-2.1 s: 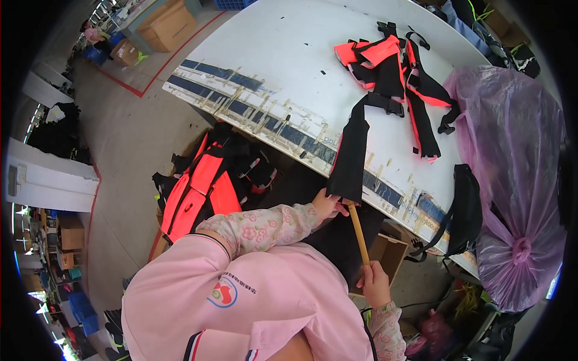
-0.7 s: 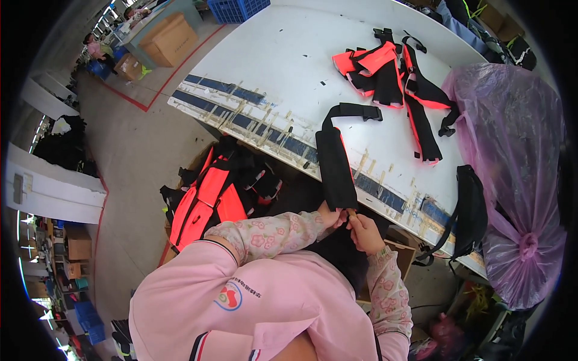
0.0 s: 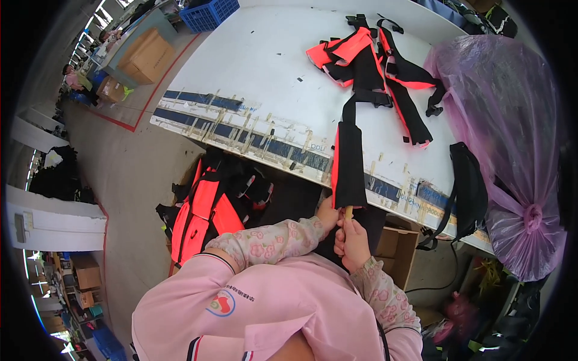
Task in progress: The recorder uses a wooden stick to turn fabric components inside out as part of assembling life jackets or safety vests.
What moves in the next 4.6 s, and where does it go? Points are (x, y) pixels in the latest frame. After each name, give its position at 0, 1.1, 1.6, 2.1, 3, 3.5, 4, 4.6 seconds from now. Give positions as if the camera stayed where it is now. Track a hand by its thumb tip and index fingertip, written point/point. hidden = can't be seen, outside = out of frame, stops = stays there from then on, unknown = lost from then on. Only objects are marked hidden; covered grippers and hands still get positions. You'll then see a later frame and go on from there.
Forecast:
wooden stick: (349, 213) (350, 211) (359, 228) (354, 210) (353, 218) (360, 207) (352, 206) (385, 187)
black and orange fabric sleeve with buckle strap: (349, 165) (349, 164) (350, 164) (350, 162) (345, 161) (349, 163) (343, 160) (324, 124)
left hand: (345, 199)/(353, 202) (345, 199)/(348, 202) (345, 194)/(351, 197) (343, 196)/(348, 201) (343, 196)/(348, 201) (343, 196)/(346, 206) (342, 195)/(346, 200) (321, 154)/(328, 160)
right hand: (346, 220)/(339, 226) (346, 218)/(340, 222) (353, 257)/(347, 261) (351, 218)/(346, 223) (357, 240)/(351, 247) (365, 215)/(357, 220) (352, 212)/(348, 217) (420, 214)/(421, 213)

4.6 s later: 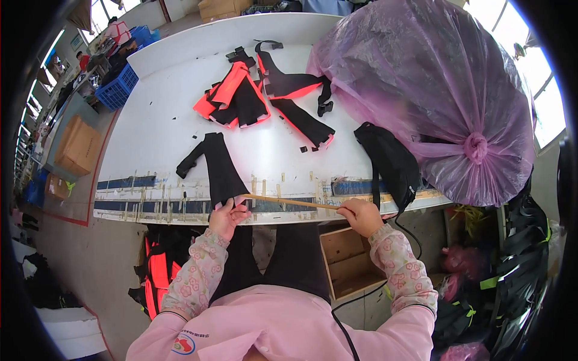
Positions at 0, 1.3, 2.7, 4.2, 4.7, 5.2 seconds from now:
wooden stick: (296, 202) (325, 167) stops
black and orange fabric sleeve with buckle strap: (221, 171) (215, 172) (228, 170) (252, 194) (254, 193) (250, 191)
dark gray foam pad: hidden (423, 115) (305, 168) (257, 237) hidden hidden
left hand: (229, 198)/(238, 200) (223, 205)/(231, 208) (235, 197)/(247, 200) (267, 228)/(272, 222) (271, 232)/(275, 226) (267, 225)/(274, 226)
right hand: (343, 210)/(346, 209) (434, 119)/(441, 101) (330, 162)/(332, 149) (266, 241)/(260, 227) (273, 238)/(277, 240) (256, 230)/(257, 227)

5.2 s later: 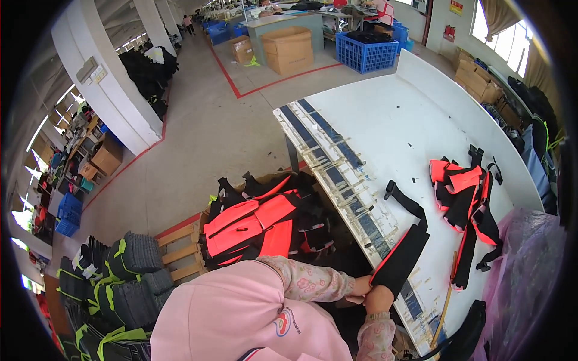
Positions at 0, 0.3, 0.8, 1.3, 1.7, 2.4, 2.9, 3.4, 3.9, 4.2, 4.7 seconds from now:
black and orange fabric sleeve with buckle strap: (402, 259) (402, 259) (400, 254) (408, 256) (409, 257) (402, 256) (413, 261) (397, 281) (392, 278) (278, 230) (245, 221)
left hand: (380, 288)/(381, 294) (383, 285)/(381, 295) (384, 283)/(378, 293) (369, 282)/(374, 280) (376, 273)/(371, 278) (368, 277)/(366, 279) (383, 279)/(381, 292) (409, 260)/(415, 260) (406, 260)/(412, 254) (296, 214)/(300, 203) (256, 244)/(258, 215)
right hand: (374, 285)/(376, 283) (375, 285)/(376, 287) (385, 284)/(392, 264) (370, 283)/(385, 268) (372, 283)/(388, 266) (400, 227)/(418, 217) (393, 292)/(397, 286) (381, 311)/(387, 301) (375, 306)/(376, 299) (402, 311)/(400, 307) (455, 283)/(474, 271)

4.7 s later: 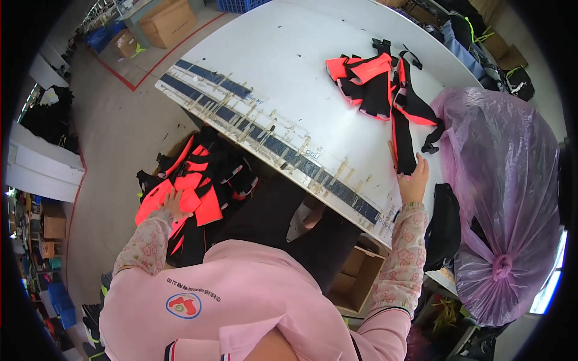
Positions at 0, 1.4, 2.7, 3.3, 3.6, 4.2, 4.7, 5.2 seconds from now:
wooden stick: (392, 153) (392, 153) (392, 153) (392, 153) (392, 153) (404, 189) (342, 257) (337, 246)
black and orange fabric sleeve with buckle strap: (403, 143) (334, 171) (327, 174) (336, 178) (331, 175) (326, 167) (329, 169) (333, 182)
left hand: (191, 216)/(180, 188) (322, 191)/(324, 192) (317, 199)/(322, 205) (321, 206)/(327, 211) (319, 200)/(326, 206) (321, 197)/(327, 199) (322, 198)/(328, 201) (324, 210)/(331, 216)
right hand: (404, 173)/(419, 155) (344, 209)/(339, 194) (326, 211)/(332, 195) (323, 183)/(347, 162) (358, 184)/(369, 167) (406, 237)/(407, 234) (369, 301)/(364, 298) (339, 268)/(332, 276)

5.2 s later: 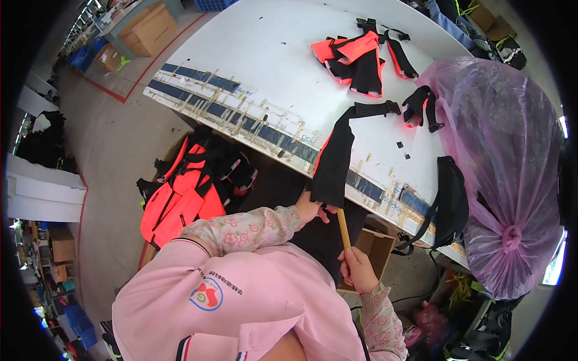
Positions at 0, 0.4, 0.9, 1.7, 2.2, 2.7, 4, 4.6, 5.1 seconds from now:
wooden stick: (344, 230) (329, 210) (337, 218) (332, 215) (329, 202) (371, 194) (404, 170) stops
black and orange fabric sleeve with buckle strap: (333, 165) (327, 162) (326, 159) (331, 157) (329, 157) (290, 99) (322, 144) (325, 143) (332, 144)
dark gray foam pad: hidden hidden hidden hidden hidden hidden (483, 190) (490, 187) (463, 157)
left hand: (327, 194)/(335, 200) (324, 196)/(329, 202) (323, 193)/(329, 199) (330, 191)/(336, 197) (327, 191)/(331, 196) (298, 133)/(306, 141) (313, 179)/(316, 186) (317, 178)/(318, 187) (325, 176)/(330, 183)
right hand: (348, 252)/(342, 261) (334, 217)/(327, 227) (340, 235)/(335, 247) (330, 236)/(321, 244) (324, 209)/(317, 216) (382, 245)/(382, 248) (474, 198)/(492, 194) (481, 190)/(484, 190) (472, 180)/(476, 170)

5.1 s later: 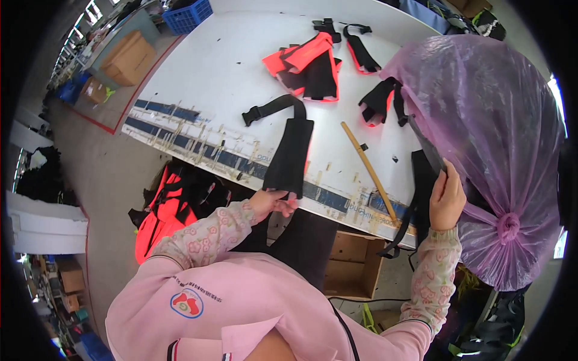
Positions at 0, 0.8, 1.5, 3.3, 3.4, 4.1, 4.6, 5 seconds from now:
black and orange fabric sleeve with buckle strap: (290, 159) (297, 152) (303, 157) (300, 176) (300, 174) (307, 167) (309, 165) (299, 167)
dark gray foam pad: (430, 151) (279, 220) (292, 210) (283, 218) (284, 216) hidden hidden hidden
left hand: (286, 191)/(293, 198) (300, 186)/(308, 185) (303, 195)/(312, 195) (297, 220)/(301, 215) (299, 217)/(303, 212) (313, 207)/(318, 200) (311, 208)/(315, 209) (305, 205)/(308, 209)
right hand: (444, 175)/(448, 163) (321, 252)/(305, 235) (277, 227)/(286, 215) (292, 221)/(293, 215) (293, 219)/(294, 216) (288, 211)/(292, 211) (299, 206)/(303, 209) (282, 202)/(290, 205)

